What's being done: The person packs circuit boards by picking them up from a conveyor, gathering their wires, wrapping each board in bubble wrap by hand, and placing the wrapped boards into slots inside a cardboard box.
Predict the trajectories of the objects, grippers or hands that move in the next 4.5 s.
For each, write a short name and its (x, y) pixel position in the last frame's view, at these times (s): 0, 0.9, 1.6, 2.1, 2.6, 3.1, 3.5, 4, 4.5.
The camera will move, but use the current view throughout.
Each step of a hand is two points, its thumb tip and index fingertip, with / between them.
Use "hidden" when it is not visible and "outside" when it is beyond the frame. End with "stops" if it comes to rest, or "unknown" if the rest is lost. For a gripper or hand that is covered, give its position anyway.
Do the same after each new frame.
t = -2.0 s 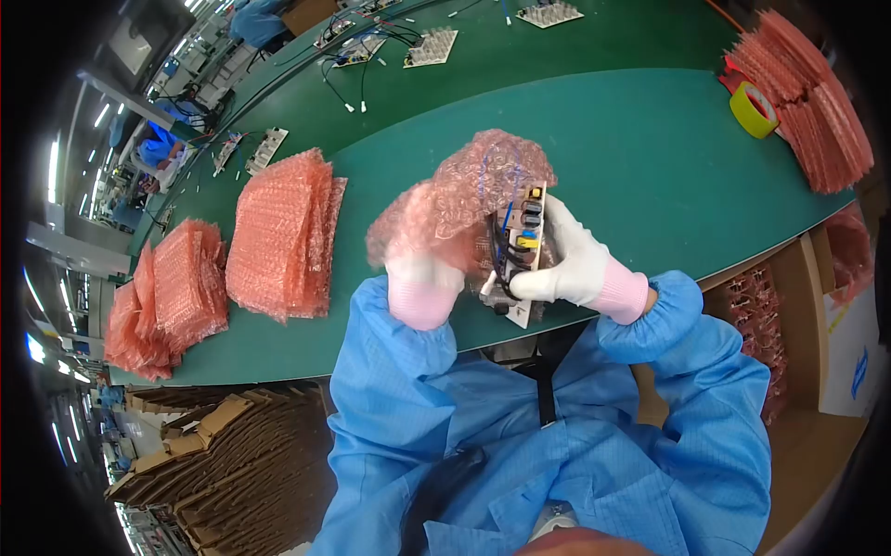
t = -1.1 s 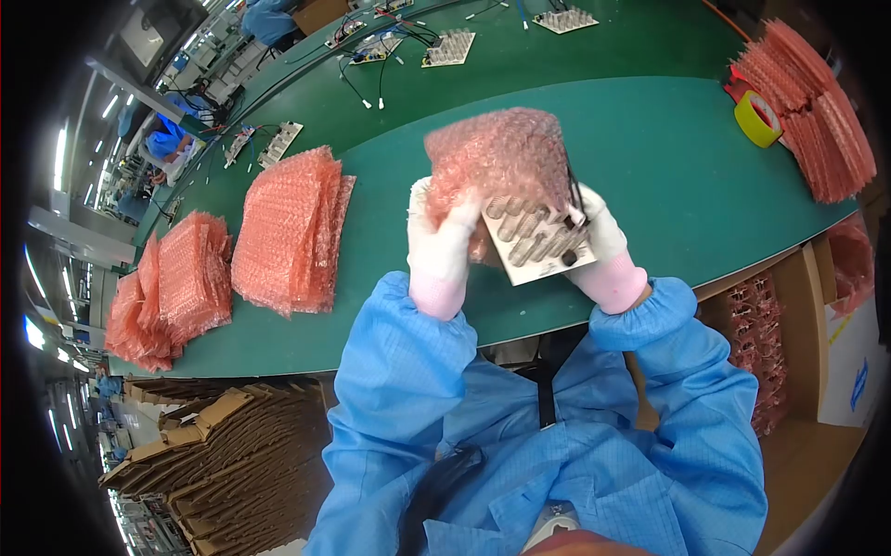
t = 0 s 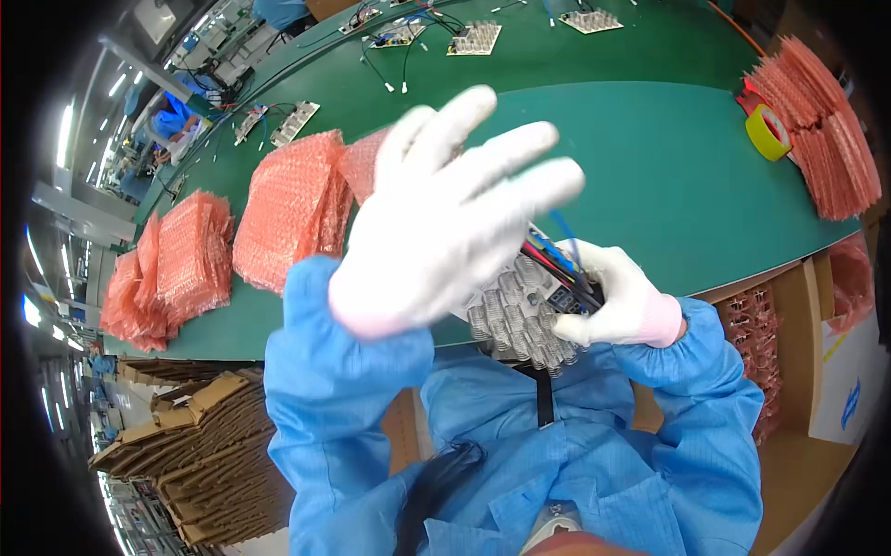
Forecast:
circuit board with wires: (526, 303) (653, 224) (545, 276) (549, 329) (623, 285) (598, 258) (575, 236) (530, 233) (703, 295)
pink bubble wrap bag: (362, 164) (491, 211) (477, 279) (477, 279) (464, 198) (455, 215) (557, 238) (558, 246) (733, 293)
left hand: (496, 205)/(543, 164) (454, 178)/(464, 168) (465, 200)/(521, 145) (542, 311)/(554, 273) (494, 249)/(482, 209) (548, 301)/(529, 287) (466, 286)/(377, 136) (535, 266)/(528, 225) (709, 338)/(692, 261)
right hand: (556, 322)/(541, 270) (650, 249)/(608, 195) (576, 298)/(566, 245) (570, 361)/(547, 237) (629, 320)/(617, 230) (512, 293)/(485, 229) (548, 272)/(551, 186) (685, 192)/(694, 155) (688, 336)/(712, 282)

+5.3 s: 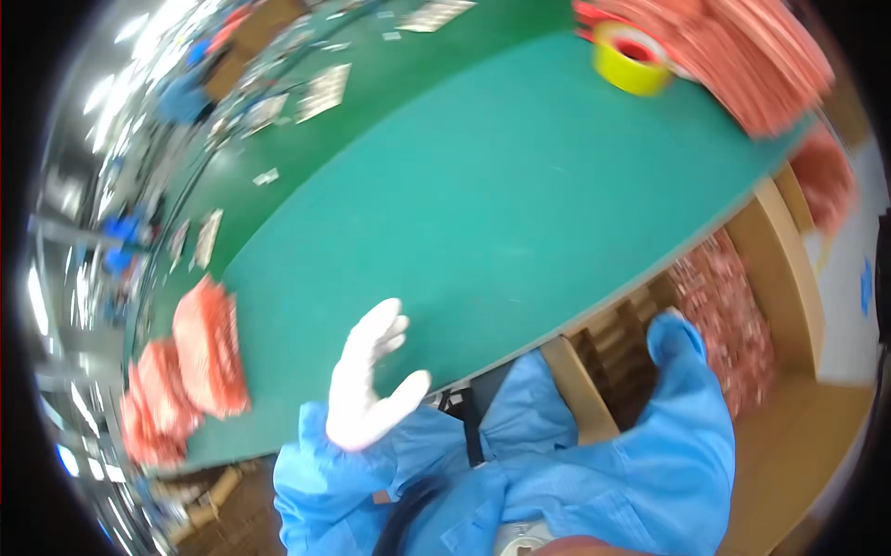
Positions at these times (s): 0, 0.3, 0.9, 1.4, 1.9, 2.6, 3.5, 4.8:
circuit board with wires: (436, 14) (436, 14) (471, 5) outside (234, 363) (265, 329) (284, 346) (316, 348)
left hand: (420, 381)/(392, 308) (300, 353)/(277, 313) (301, 346)/(297, 350) (300, 350)/(302, 335) (176, 379)/(182, 358) (220, 412)/(227, 363) (216, 391)/(234, 354) (240, 440)/(253, 355)
right hand: (651, 313)/(657, 305) (678, 326)/(670, 310) (382, 19)/(396, 3) outside (50, 317)/(68, 309) (343, 254)/(325, 183) (300, 196)/(310, 183) (349, 370)/(316, 337)

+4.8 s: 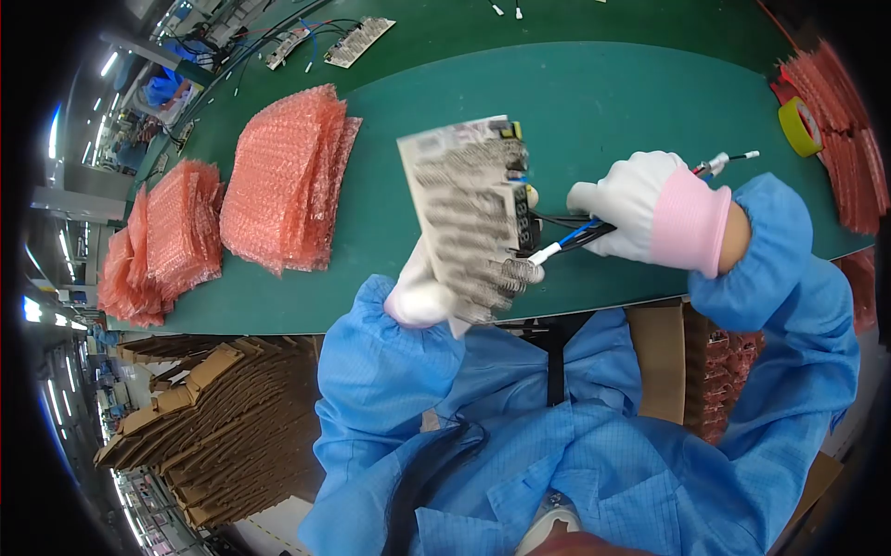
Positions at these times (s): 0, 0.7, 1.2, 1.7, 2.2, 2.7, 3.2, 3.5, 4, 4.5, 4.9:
circuit board with wires: (471, 215) (531, 270) (544, 128) (666, 174) (610, 195) (752, 146) (625, 202) (590, 237) (643, 206) (803, 335) hidden
pink bubble wrap bag: hidden hidden hidden (282, 175) (485, 219) (478, 207) (587, 196) (625, 268) (660, 240) (800, 330) hidden
pink bubble wrap bag: hidden hidden hidden hidden (408, 150) (416, 170) stops
left hand: (458, 298)/(496, 172) (509, 345)/(558, 223) (557, 201)/(466, 85) (253, 216)/(245, 206) (508, 220)/(508, 222) (420, 165)/(420, 178) (602, 385)/(614, 337) (587, 321)/(578, 113) (643, 256)/(639, 214) (694, 149)/(657, 73) (637, 147)/(629, 96)
right hand: (611, 245)/(581, 192) (590, 256)/(544, 209) (508, 198)/(515, 135) (685, 191)/(685, 153) (610, 233)/(620, 191) (752, 179)/(746, 145) (611, 248)/(606, 182) (586, 279)/(594, 204) (747, 307)/(794, 231) (800, 336)/(815, 334) (726, 312)/(724, 313)

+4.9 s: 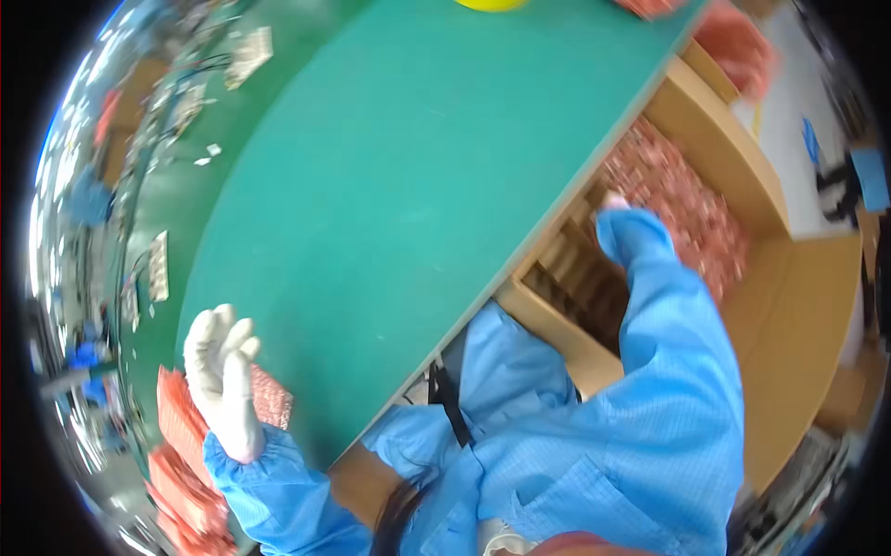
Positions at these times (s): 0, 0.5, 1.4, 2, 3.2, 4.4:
circuit board with wires: (248, 57) (248, 57) (257, 43) (157, 406) (251, 381) (230, 285)
pink bubble wrap bag: (270, 400) (229, 380) (229, 388) (203, 474) stops
left hand: (236, 352)/(207, 312) (232, 361)/(234, 374) (232, 367)/(234, 378) (143, 501)/(118, 446) (206, 452)/(221, 406) (252, 404)/(150, 399)
right hand: (599, 211)/(601, 210) (560, 276)/(544, 253) (109, 86)/(137, 71) unknown

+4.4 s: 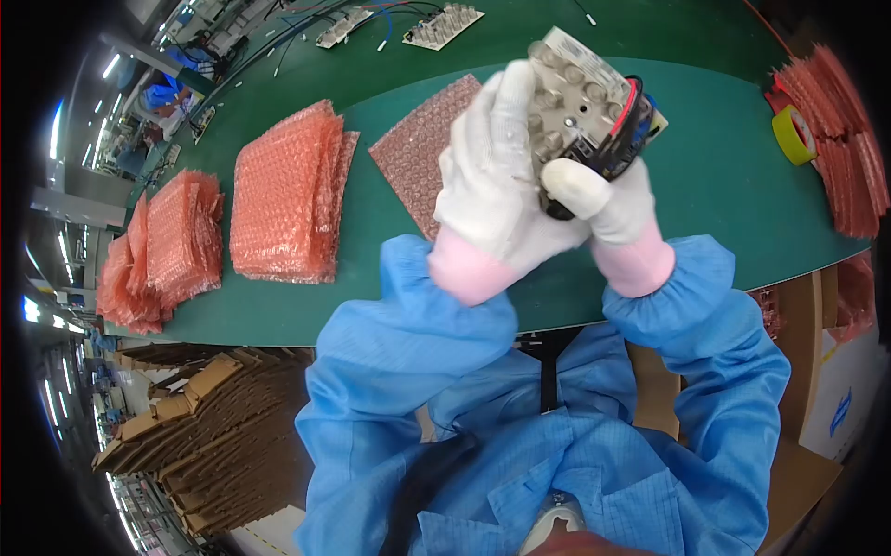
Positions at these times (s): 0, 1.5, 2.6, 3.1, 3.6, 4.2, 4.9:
circuit board with wires: (592, 118) (644, 203) (659, 248) (617, 236) (665, 240) (594, 253) (617, 262)
pink bubble wrap bag: (429, 156) (497, 186) (674, 250) (642, 252) (667, 247) (608, 264) (619, 276)
left hand: (585, 212)/(504, 68) (446, 130)/(455, 124) (415, 464)/(548, 325) (645, 313)/(688, 217) (599, 248)/(603, 234) (525, 378)/(491, 72) (585, 288)/(622, 243)
right hand: (548, 165)/(550, 98) (664, 214)/(642, 193) (676, 255)/(674, 176) (625, 301)/(625, 211) (648, 272)/(672, 203) (645, 291)/(632, 252) (640, 282)/(644, 241)

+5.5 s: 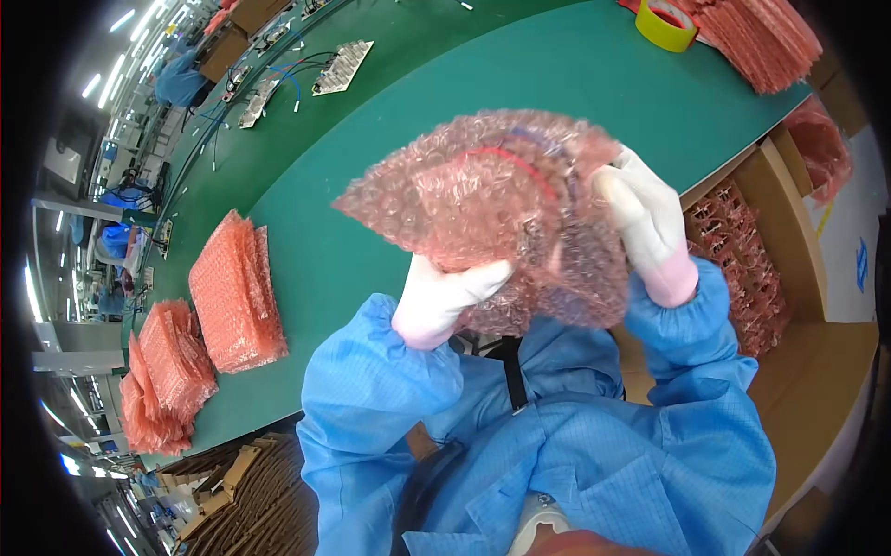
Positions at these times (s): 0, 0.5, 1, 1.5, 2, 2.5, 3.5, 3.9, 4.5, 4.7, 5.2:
circuit board with wires: (494, 208) (403, 215) (553, 193) (597, 214) (590, 208) (777, 284) hidden hidden hidden hidden hidden
pink bubble wrap bag: (501, 215) (409, 210) (559, 211) (610, 203) (607, 220) (771, 293) hidden hidden hidden hidden hidden
left hand: (494, 266)/(489, 215) (442, 262)/(411, 211) (505, 342)/(501, 296) (526, 306)/(514, 291) (503, 259)/(499, 281) (670, 372)/(657, 370) (476, 358)/(474, 342) (473, 362)/(479, 340) (452, 476)/(446, 463) (391, 434)/(376, 426) (404, 436)/(397, 421)
right hand: (598, 192)/(569, 162) (454, 386)/(470, 256) (510, 236)/(514, 168) (601, 197)/(556, 177) (617, 229)/(504, 175) (785, 259)/(768, 237) (673, 242)/(676, 234) (645, 266)/(647, 271) (439, 424)/(427, 413) (440, 443)/(423, 417) (449, 363)/(443, 334)

